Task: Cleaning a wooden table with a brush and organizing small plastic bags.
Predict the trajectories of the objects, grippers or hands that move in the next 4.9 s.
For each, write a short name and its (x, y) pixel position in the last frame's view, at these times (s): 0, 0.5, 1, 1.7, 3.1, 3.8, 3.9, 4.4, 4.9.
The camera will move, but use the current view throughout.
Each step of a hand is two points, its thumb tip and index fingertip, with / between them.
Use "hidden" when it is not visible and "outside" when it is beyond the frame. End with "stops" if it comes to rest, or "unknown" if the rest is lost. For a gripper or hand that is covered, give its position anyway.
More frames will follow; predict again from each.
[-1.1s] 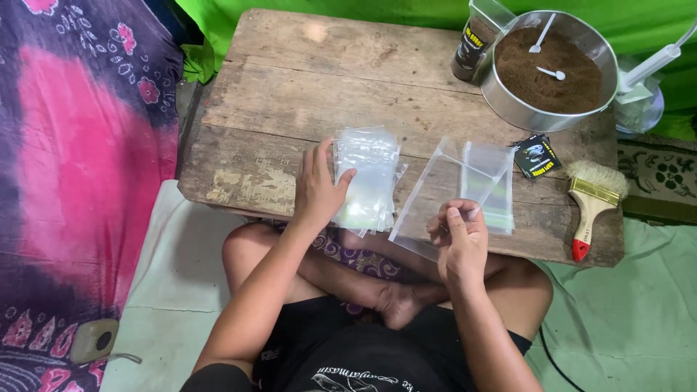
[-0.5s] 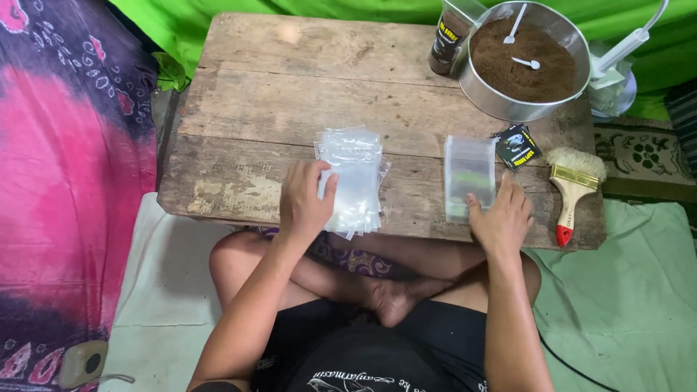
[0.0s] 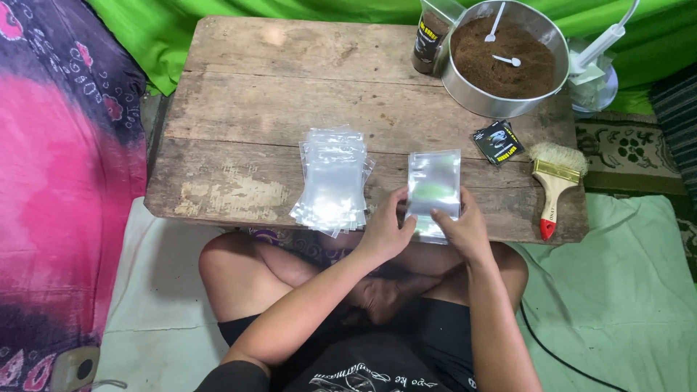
small stack of clear plastic bags: (433, 194) (434, 210) (449, 210) (435, 219) (426, 221) (438, 223) (439, 225) (404, 241) (389, 264)
left hand: (414, 219)/(406, 189) (402, 211)/(395, 206) (332, 154)/(336, 166) (402, 167)/(395, 160) (364, 217)/(350, 198) (328, 170)/(337, 182) (346, 165)/(348, 173) (377, 207)/(401, 192) (368, 236)/(367, 231)
right hand: (430, 213)/(454, 186) (447, 229)/(447, 205) (453, 228)/(457, 204) (446, 228)/(447, 208) (427, 236)/(436, 215) (444, 238)/(445, 219) (443, 241)/(447, 218) (400, 262)/(407, 250) (421, 267)/(410, 256)

